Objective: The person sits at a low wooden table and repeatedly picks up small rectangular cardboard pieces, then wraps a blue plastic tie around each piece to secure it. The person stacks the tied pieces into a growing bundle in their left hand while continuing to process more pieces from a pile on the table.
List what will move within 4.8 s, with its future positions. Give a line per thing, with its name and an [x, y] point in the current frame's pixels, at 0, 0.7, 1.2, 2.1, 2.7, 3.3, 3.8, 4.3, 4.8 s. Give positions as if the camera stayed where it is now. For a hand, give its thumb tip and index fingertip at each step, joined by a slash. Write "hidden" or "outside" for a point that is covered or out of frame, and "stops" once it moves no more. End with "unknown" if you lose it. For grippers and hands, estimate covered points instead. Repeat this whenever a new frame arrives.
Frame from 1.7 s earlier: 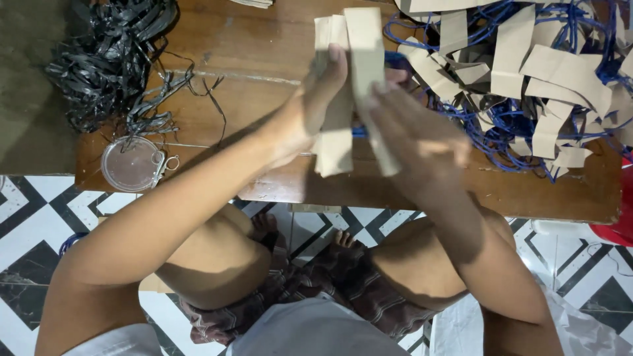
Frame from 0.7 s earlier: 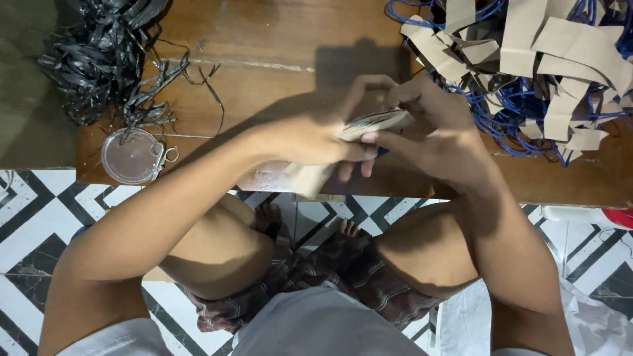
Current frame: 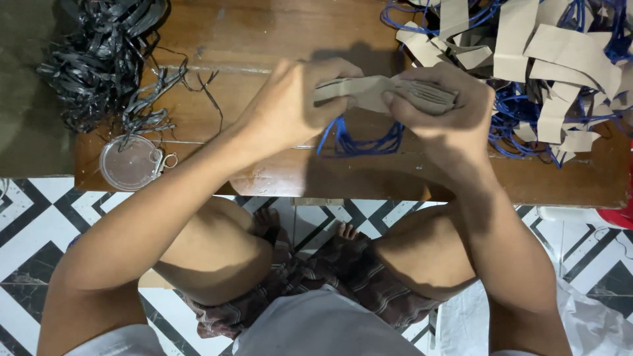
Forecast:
bundle of cardboard strips with blue loops: [381, 95] [354, 94] [362, 116] [318, 88] [306, 77] [310, 71] [296, 53] [296, 56] [281, 50]
cardboard strip with blue loop: [423, 47] [423, 47] [423, 47] [423, 47] [408, 83] [364, 63] [341, 72] [333, 84] [324, 62]
left hand: [340, 103]/[352, 84] [367, 103]/[369, 60] [364, 126]/[381, 70] [341, 64]/[351, 37] [320, 36]/[338, 23] [353, 67]/[326, 27] [336, 54]/[315, 4] [330, 72]/outside [317, 42]/outside
right hand: [393, 102]/[400, 83] [365, 103]/[414, 31] [362, 110]/[374, 68] [405, 131]/[406, 101] [480, 33]/[461, 46] [449, 62]/[447, 64] [443, 64]/[457, 52] [440, 98]/[442, 94] [431, 80]/[434, 61]

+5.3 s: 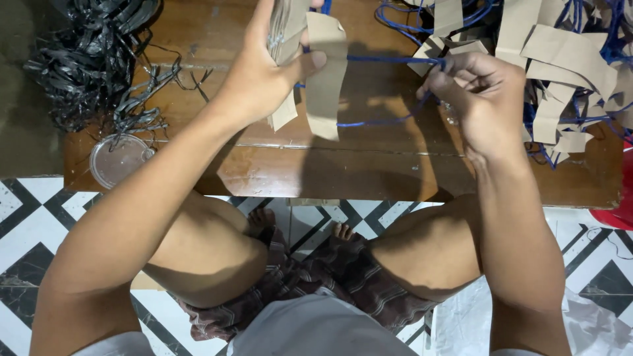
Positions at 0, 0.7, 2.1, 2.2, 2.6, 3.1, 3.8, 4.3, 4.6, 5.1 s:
bundle of cardboard strips with blue loops: [287, 54] [308, 56] [307, 74] [306, 77] [325, 71] [358, 98] [362, 98] [346, 128] [321, 100] [308, 81]
cardboard strip with blue loop: [325, 76] [343, 96] [332, 76] [325, 73] hidden hidden hidden hidden hidden hidden
left hand: [326, 59]/outside [335, 84]/[317, 8] [303, 46]/[355, 68] [312, 55]/[343, 72] [356, 79]/[340, 17] [365, 116]/[365, 45] [361, 120]/[379, 57] [361, 139]/[349, 154] [344, 85]/[352, 65] [333, 58]/[343, 55]
right hand: [434, 80]/[440, 81] [411, 82]/[421, 56] [341, 143]/[336, 131] [336, 149]/[330, 135] [372, 108]/[378, 77] [349, 109]/[359, 62] [359, 106]/[374, 58] [372, 110]/[369, 100] [430, 92]/[426, 85] [429, 114]/[441, 105]

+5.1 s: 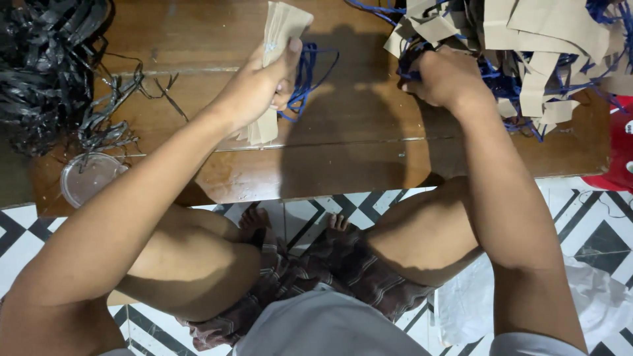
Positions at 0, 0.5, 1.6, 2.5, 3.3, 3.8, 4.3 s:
bundle of cardboard strips with blue loops: [275, 71] [262, 51] [283, 69] [269, 65] [309, 88] [304, 93] [310, 119]
cardboard strip with blue loop: hidden [380, 30] [304, 55] [286, 71] [319, 103] [317, 116] hidden
left hand: [296, 44]/[310, 39] [269, 13]/outside [328, 87]/[326, 55] [283, 52]/[320, 18] [331, 96]/[333, 84] [315, 86]/[339, 106] [323, 78]/[351, 95]
right hand: [411, 91]/[422, 80] [470, 6]/[439, 19] [382, 61]/[389, 24] [389, 53]/[392, 38] [355, 83]/[372, 45] [375, 84]/[377, 76] [347, 79]/[348, 45]

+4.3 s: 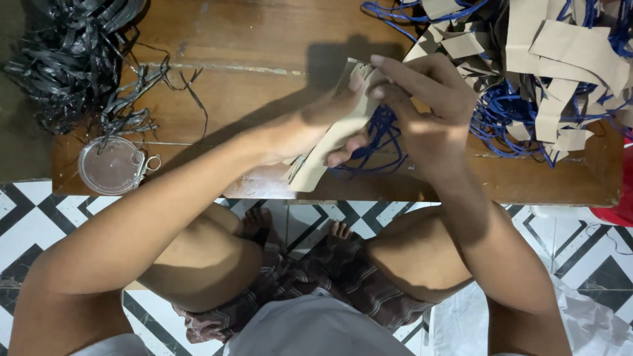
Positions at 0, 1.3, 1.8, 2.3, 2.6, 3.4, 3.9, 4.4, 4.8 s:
bundle of cardboard strips with blue loops: [336, 124] [310, 77] [323, 135] [322, 134] [315, 136] [319, 131] [325, 134] [375, 88] [355, 96]
left hand: [357, 85]/[377, 104] [319, 57]/[335, 50] [376, 81]/[355, 3] [367, 69]/[357, 26] [344, 53]/[364, 28] [332, 49]/[341, 23] [339, 47]/[347, 20] [339, 81]/[325, 7] [365, 141]/[388, 103]
right hand: [375, 89]/[381, 57] [436, 82]/[413, 110] [334, 150]/[334, 164] [350, 126]/[353, 156] [339, 138]/[352, 162] [359, 118]/[365, 147] [368, 113]/[379, 146] [538, 62]/[500, 123] [512, 65]/[474, 126]

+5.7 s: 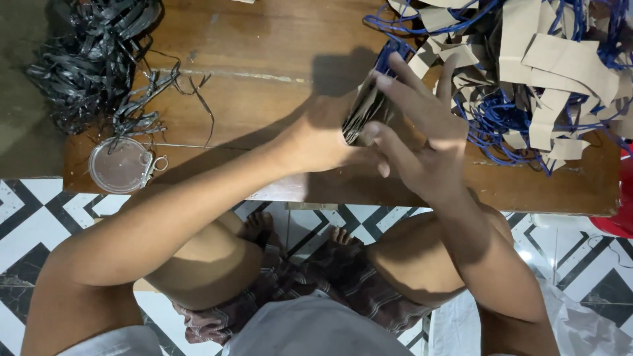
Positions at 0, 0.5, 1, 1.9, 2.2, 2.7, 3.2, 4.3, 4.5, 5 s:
bundle of cardboard strips with blue loops: [366, 111] [372, 119] [359, 139] [328, 113] [329, 104] [318, 97] [328, 86] [299, 76] [293, 75] [325, 86]
small stack of cardboard strips with blue loops: [570, 61] [570, 61] [570, 61] [545, 101] [553, 56] [369, 75] hidden hidden hidden hidden
left hand: [383, 164]/[383, 97] [381, 166]/[381, 105] [360, 154]/[359, 158] [350, 97]/[351, 122] [345, 85]/[356, 106] [344, 94]/[347, 82] [357, 101]/[362, 71] [301, 38]/[340, 16] [288, 30]/[331, 14] [364, 113]/[360, 58]
right hand: [365, 132]/[379, 82] [363, 126]/[371, 88] [369, 133]/[379, 116] [542, 134]/[581, 95] [522, 103]/[581, 68] [354, 133]/[397, 74] [339, 132]/[356, 85] [327, 151]/[331, 127] [329, 146]/[322, 133] [364, 136]/[384, 91]

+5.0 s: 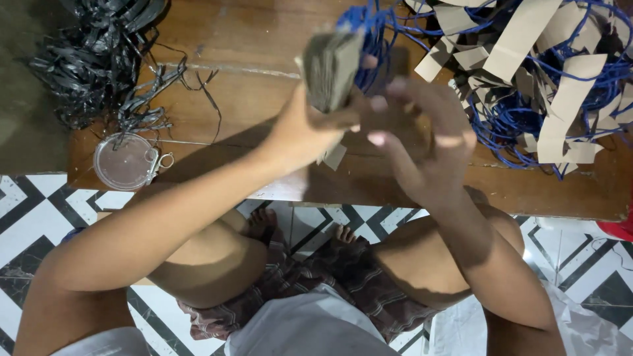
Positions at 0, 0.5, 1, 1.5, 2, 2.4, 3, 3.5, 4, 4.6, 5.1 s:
bundle of cardboard strips with blue loops: [331, 84] [358, 103] [362, 108] [363, 110] [362, 110] [364, 110] stops
left hand: [372, 113]/[369, 55] [360, 145]/[373, 79] [388, 163]/[393, 98] [385, 164]/[399, 93] [384, 165]/[395, 92] [386, 153]/[398, 95] [386, 164]/[395, 95] [379, 142]/[386, 113] [381, 142]/[385, 128] [383, 133]/[390, 113] [383, 131]/[391, 85]
right hand: [371, 137]/[394, 90] [352, 135]/[383, 58] [367, 130]/[395, 59] [364, 131]/[392, 63] [366, 134]/[392, 66] [376, 133]/[400, 63] [382, 126]/[409, 63] [388, 123]/[422, 56] [391, 119]/[427, 59] [401, 115]/[429, 59] [401, 113]/[426, 55]

